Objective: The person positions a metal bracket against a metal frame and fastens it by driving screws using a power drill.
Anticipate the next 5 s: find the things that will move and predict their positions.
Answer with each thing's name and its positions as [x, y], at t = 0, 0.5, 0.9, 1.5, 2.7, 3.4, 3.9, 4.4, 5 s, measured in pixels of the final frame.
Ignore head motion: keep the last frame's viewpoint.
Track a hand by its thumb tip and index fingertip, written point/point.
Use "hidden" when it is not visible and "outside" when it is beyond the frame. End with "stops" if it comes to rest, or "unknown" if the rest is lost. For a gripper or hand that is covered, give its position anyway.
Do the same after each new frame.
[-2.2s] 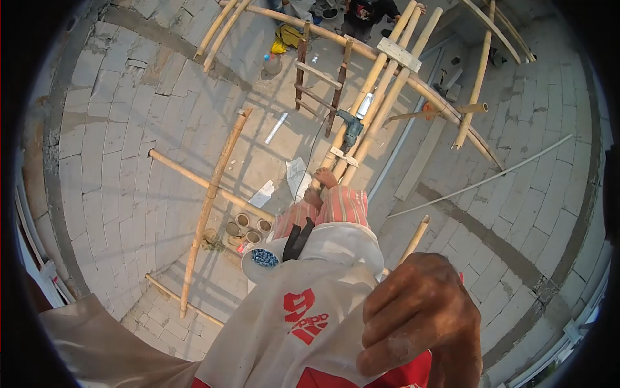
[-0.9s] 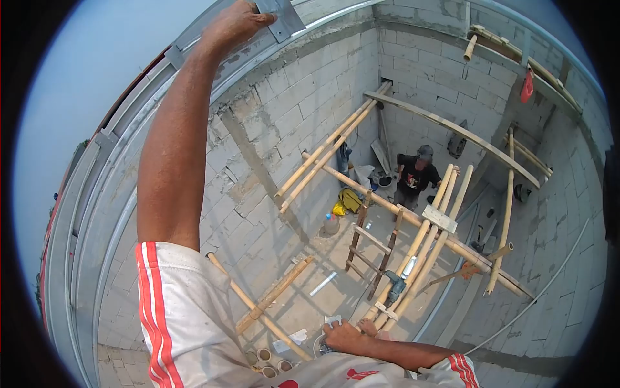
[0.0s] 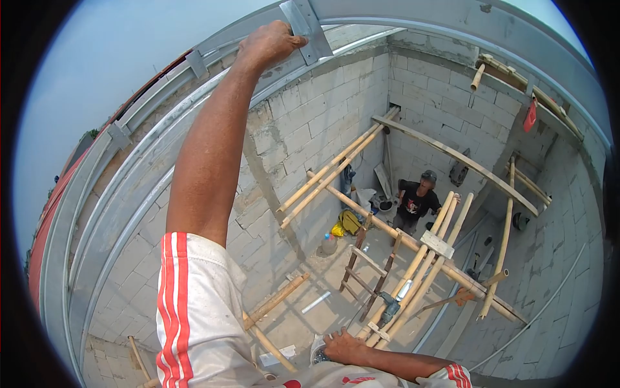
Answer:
gray metal bracket: [307, 30] [308, 28] [308, 29] [310, 31] [308, 28] hidden hidden [301, 201] [364, 297]
small metal screw: hidden hidden hidden hidden hidden hidden [388, 300] [417, 310] [410, 314]
left hand: [308, 44]/[289, 43] [306, 41]/[289, 41] [308, 43]/[289, 39] [307, 42]/[292, 39] [306, 42]/[288, 41] [314, 52]/[296, 53] [303, 77]/[290, 76] [306, 201]/[302, 199] [366, 296]/[367, 298]
right hand: [332, 352]/[333, 349] [330, 353]/[329, 351] [331, 353]/[332, 351] [328, 355]/[324, 351] [317, 348]/[315, 346] [326, 319]/[321, 314] [393, 303]/[394, 297] [420, 313]/[421, 304] [411, 314]/[411, 312]

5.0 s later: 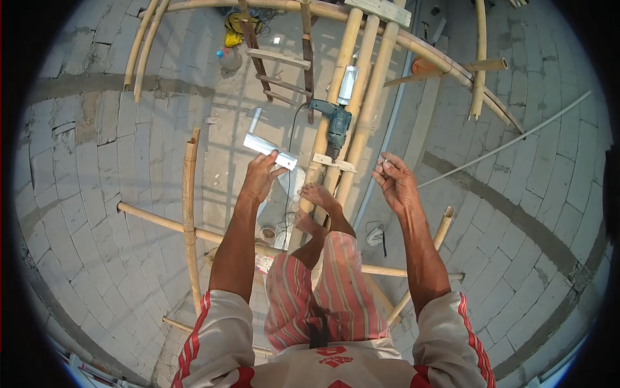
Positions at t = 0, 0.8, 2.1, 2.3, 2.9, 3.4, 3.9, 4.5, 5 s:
gray metal bracket: [270, 152] [333, 120] [171, 188] [133, 200] [109, 269] [100, 297] [91, 325] hidden hidden
teal corded power drill: [336, 124] [336, 122] [182, 205] [138, 222] [96, 280] [85, 316] [77, 350] hidden hidden
small metal screw: [383, 162] hidden [221, 192] [214, 258] [148, 318] [127, 362] outside outside outside
left hand: [273, 150]/[279, 150] [335, 121]/[335, 124] [159, 200]/[189, 157] [127, 219]/[144, 182] [102, 271]/[104, 238] [93, 301]/[91, 270] [85, 327]/[75, 297] unknown
right hand: [386, 163]/[384, 155] [355, 123]/[352, 123] [230, 198]/[231, 187] [220, 264]/[218, 249] [159, 327]/[151, 319] [134, 369]/[127, 362] unknown

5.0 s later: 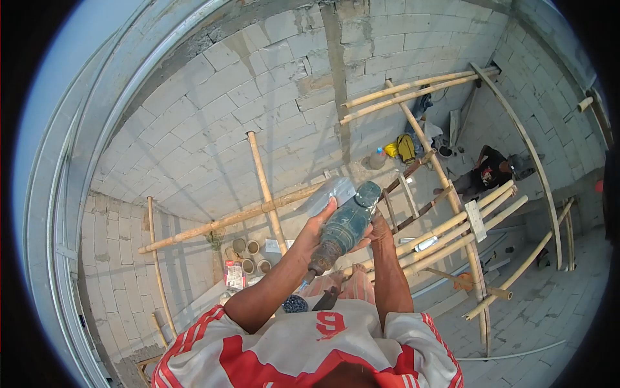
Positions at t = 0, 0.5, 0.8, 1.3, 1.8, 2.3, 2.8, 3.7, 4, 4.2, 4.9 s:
gray metal bracket: [329, 196] [314, 202] [318, 151] outside hidden hidden hidden hidden hidden hidden hidden
teal corded power drill: [346, 225] [396, 215] [422, 211] [463, 181] [481, 163] [495, 138] [503, 131] [509, 136] [518, 131] [549, 124] [580, 91]
small metal screw: [300, 287] [389, 226] [428, 184] [462, 114] [466, 77] [478, 33] [480, 10] [471, 4] outside outside hidden
left hand: [331, 199]/[359, 210] [318, 201]/[332, 205] [328, 164]/[328, 175] outside/[418, 22] unknown
right hand: [380, 215]/[352, 201] [404, 217]/[384, 207] [438, 234]/[404, 218] [474, 228]/[442, 198] [493, 220]/[457, 183] [501, 201]/[468, 168] [509, 195]/[482, 161] [508, 209]/[485, 166] [517, 204]/[493, 159] [544, 194]/[527, 151] [577, 147]/[572, 123]

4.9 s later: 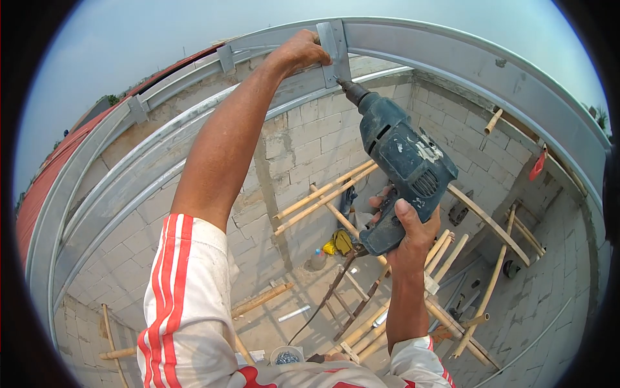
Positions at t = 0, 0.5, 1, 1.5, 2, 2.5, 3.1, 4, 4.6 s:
gray metal bracket: [334, 52] [333, 52] [332, 52] [332, 52] [332, 52] [333, 61] [307, 145] [293, 290] [263, 302]
teal corded power drill: [404, 158] [399, 136] [401, 131] [400, 125] [396, 123] [418, 170] [388, 219] [286, 316] [259, 327]
left hand: [330, 63]/[327, 55] [330, 62]/[327, 54] [329, 62]/[327, 53] [329, 63]/[327, 53] [327, 64]/[327, 52] [326, 59]/[322, 49] [309, 144]/[312, 144] [280, 289]/[291, 291] [251, 302]/[265, 304]
right hand: [402, 199]/[409, 181] [403, 174]/[413, 158] [407, 167]/[416, 155] [408, 160]/[415, 150] [406, 156]/[411, 147] [430, 217]/[417, 199] [407, 268]/[378, 251] [316, 338]/[299, 348] [293, 361]/[286, 358]

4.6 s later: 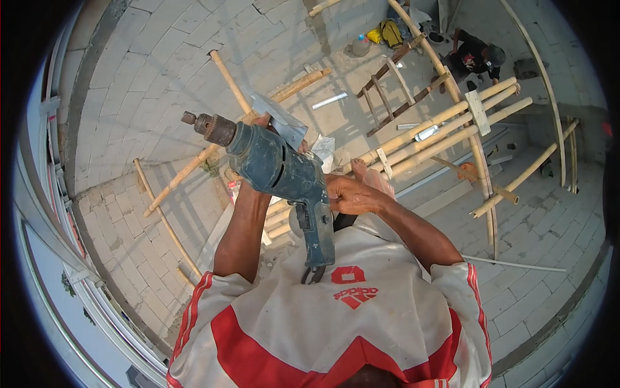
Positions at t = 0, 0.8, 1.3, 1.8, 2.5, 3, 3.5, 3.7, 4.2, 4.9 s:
gray metal bracket: [281, 120] [304, 120] [312, 125] [329, 126] [309, 109] [300, 102] [299, 101] [304, 103] [309, 109] [317, 111]
teal corded power drill: [274, 167] [294, 167] [299, 170] [312, 172] [300, 161] [295, 157] [298, 161] [302, 162] [305, 163] [315, 174]
small metal screw: hidden hidden hidden hidden hidden hidden hidden hidden [406, 138] [355, 129]
left hand: [261, 122]/[285, 123] [286, 117]/[293, 129] [291, 120]/[298, 129] [317, 120]/[312, 130] [295, 109]/[298, 114] [285, 100]/[290, 109] [289, 101]/[298, 102] [295, 103]/[301, 106] [302, 106]/[304, 112] [307, 114]/[316, 118]
right hand: [325, 204]/[316, 200] [306, 232]/[296, 227] [309, 228]/[304, 219] [308, 226]/[299, 219] [360, 184]/[356, 183] [339, 169]/[337, 170] [345, 167]/[344, 166] [363, 159]/[362, 163] [416, 136]/[420, 131] [371, 128]/[351, 107]

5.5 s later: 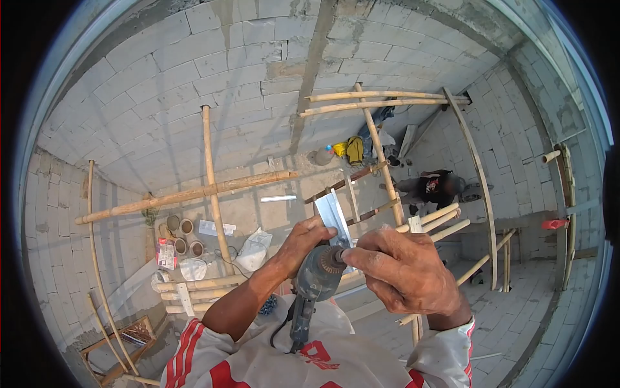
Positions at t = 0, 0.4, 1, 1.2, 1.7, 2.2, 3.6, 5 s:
gray metal bracket: [334, 219] [333, 227] [334, 229] [331, 218] [330, 222] [319, 224] hidden hidden
teal corded power drill: [319, 274] [318, 273] [319, 277] [319, 276] [318, 274] [303, 262] [508, 234] [570, 189]
small metal screw: hidden hidden [349, 252] [346, 251] [340, 249] [300, 212] [551, 110] hidden
left hand: [331, 232]/[335, 234] [329, 231]/[335, 235] [329, 234]/[337, 236] [329, 235]/[334, 239] [327, 232]/[332, 235] [312, 220]/[312, 225] unknown
right hand: [371, 268]/[350, 254] [392, 254]/[387, 236] [361, 260]/[363, 242] [353, 262]/[355, 243] [347, 258]/[345, 238] [391, 260]/[387, 253] [480, 294]/[470, 254] [546, 228]/[543, 211]

